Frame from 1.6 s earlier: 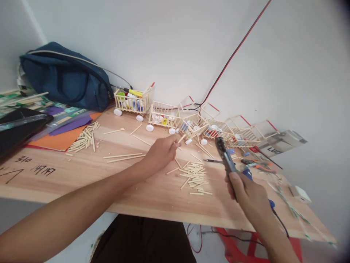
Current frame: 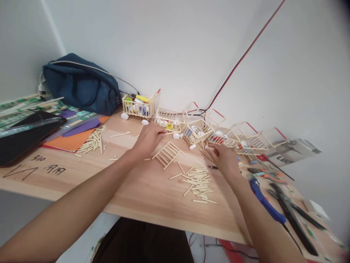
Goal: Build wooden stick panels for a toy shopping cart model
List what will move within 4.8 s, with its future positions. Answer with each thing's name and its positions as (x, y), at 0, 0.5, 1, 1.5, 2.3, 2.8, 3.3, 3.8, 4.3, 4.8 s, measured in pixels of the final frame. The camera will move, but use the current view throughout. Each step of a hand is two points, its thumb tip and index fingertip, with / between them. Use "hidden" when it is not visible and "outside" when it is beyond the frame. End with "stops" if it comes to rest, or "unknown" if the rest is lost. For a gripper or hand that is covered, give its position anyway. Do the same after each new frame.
short wooden stick: (170, 133) (133, 96) (131, 92) (155, 114) (179, 146) stops
short wooden stick: (207, 154) (202, 143) (161, 142) (161, 130) (181, 148) (182, 145) (180, 147) stops
left hand: (165, 134)/(169, 136) (133, 100)/(135, 97) (129, 97)/(133, 93) (152, 116)/(156, 116) (174, 141)/(178, 143) (172, 138)/(177, 139) unknown
right hand: (210, 148)/(209, 147) (206, 149)/(208, 152) (177, 147)/(178, 151) (177, 132)/(175, 132) (189, 152)/(188, 155) (190, 151)/(190, 153) (190, 152)/(188, 155) (190, 152)/(188, 154) (190, 150)/(188, 153) (189, 152)/(188, 154)

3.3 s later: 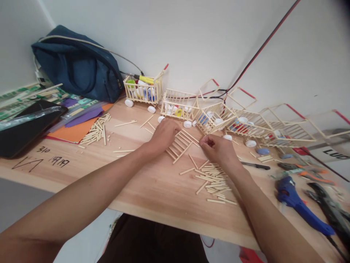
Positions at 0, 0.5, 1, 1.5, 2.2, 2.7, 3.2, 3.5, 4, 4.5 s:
short wooden stick: (189, 137) (188, 137) (189, 137) (188, 136) (170, 106) hidden hidden hidden hidden hidden
short wooden stick: (193, 138) (194, 140) (195, 140) (193, 139) (199, 134) (214, 135) (230, 136) (230, 133) (236, 126) (235, 123)
pair of long wooden sticks: (124, 152) (124, 152) (124, 152) (124, 152) (124, 152) (139, 161) (146, 197) (163, 172) (167, 143) (165, 143)
right hand: (204, 144)/(201, 146) (204, 143)/(201, 146) (205, 141)/(201, 145) (202, 144)/(201, 145) (209, 142)/(210, 145) (218, 139)/(214, 139) (222, 139)/(219, 142) (226, 137)/(222, 138) (229, 134)/(225, 135) (225, 134)/(223, 135)

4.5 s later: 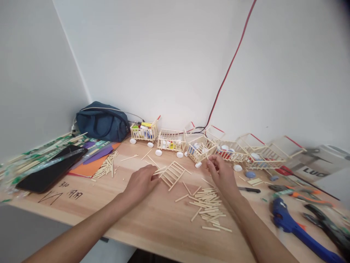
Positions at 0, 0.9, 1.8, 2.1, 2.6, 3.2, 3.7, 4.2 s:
ladder-like wooden stick panel: (173, 175) (175, 158) (172, 150) stops
short wooden stick: (205, 153) (205, 154) (180, 162) (177, 164) (173, 162) stops
pair of long wooden sticks: (160, 171) (157, 151) (157, 144) stops
left hand: (157, 178)/(156, 180) (156, 157)/(153, 162) (162, 151)/(157, 154) (161, 148)/(158, 153) stops
right hand: (208, 161)/(208, 162) (206, 161)/(205, 162) (186, 167)/(186, 170) (184, 168)/(183, 170) (181, 166)/(179, 168) stops

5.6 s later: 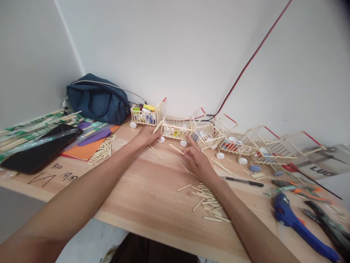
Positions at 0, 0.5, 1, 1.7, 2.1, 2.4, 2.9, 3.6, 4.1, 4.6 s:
ladder-like wooden stick panel: (176, 135) (197, 144) (213, 144) (213, 143) (213, 142) (211, 143) (210, 143) (211, 144) (179, 154) (174, 158)
short wooden stick: (178, 150) (201, 165) (215, 160) (214, 152) (213, 153) (210, 154) (208, 155) (210, 153) (176, 177) (173, 187)
pair of long wooden sticks: (158, 127) (174, 135) (196, 147) (195, 143) (196, 144) (194, 144) (194, 143) (188, 138) (156, 138) (159, 142)
left hand: (163, 135)/(158, 140) (180, 144)/(178, 151) (200, 155)/(198, 162) (199, 152)/(199, 157) (201, 152)/(199, 158) (199, 152)/(199, 157) (198, 153)/(196, 158) (196, 149)/(192, 153) (164, 151)/(161, 153) (160, 151)/(156, 157)
right hand: (185, 155)/(184, 157) (211, 172)/(210, 174) (224, 166)/(221, 169) (222, 159)/(220, 162) (221, 159)/(219, 163) (218, 159)/(216, 163) (216, 160)/(215, 164) (220, 161)/(218, 166) (189, 180)/(188, 186) (186, 188)/(186, 193)

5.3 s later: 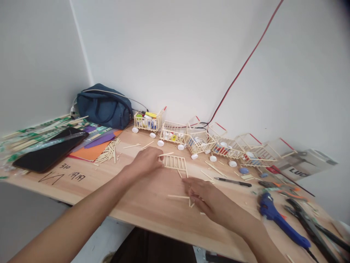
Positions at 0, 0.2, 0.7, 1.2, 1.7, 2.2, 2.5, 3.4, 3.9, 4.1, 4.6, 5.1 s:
ladder-like wooden stick panel: (175, 163) (175, 163) (177, 158) (176, 155) (177, 159) stops
short wooden stick: (178, 197) (177, 198) (179, 188) (164, 189) (171, 180) (198, 156) (196, 154) (187, 163) (185, 170) (184, 171) (183, 169) (182, 168)
pair of long wooden sticks: (166, 154) (169, 157) (170, 156) (168, 154) (173, 160) (190, 184) (191, 175) (157, 157) (161, 169) (172, 170) (163, 176) (162, 175)
left hand: (158, 161)/(159, 162) (159, 164)/(160, 164) (165, 160)/(162, 163) (165, 158)/(163, 159) (169, 161)/(168, 164) (181, 188)/(180, 190) (185, 181)/(181, 183) (161, 161)/(163, 164) (174, 164)/(173, 166) (183, 163)/(178, 167) (178, 170)/(178, 169) (175, 168)/(177, 165)
right hand: (193, 197)/(182, 186) (191, 197)/(181, 185) (191, 189)/(183, 183) (177, 188)/(172, 191) (184, 181)/(180, 185) (200, 161)/(199, 164) (202, 161)/(200, 164) (187, 171)/(188, 173) (184, 174)/(186, 174) (184, 176)/(185, 174) (185, 175)/(186, 177) (186, 174)/(185, 177)

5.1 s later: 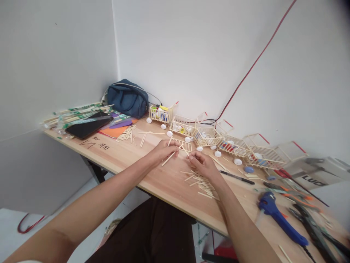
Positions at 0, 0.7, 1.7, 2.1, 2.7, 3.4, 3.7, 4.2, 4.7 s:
left hand: (180, 150)/(182, 149) (183, 148)/(180, 151) (182, 148)/(179, 154) (183, 149)/(180, 152) (182, 149)/(179, 155) (182, 151)/(179, 156) (184, 153)/(179, 158) (184, 154)/(182, 155) (183, 153)/(182, 154)

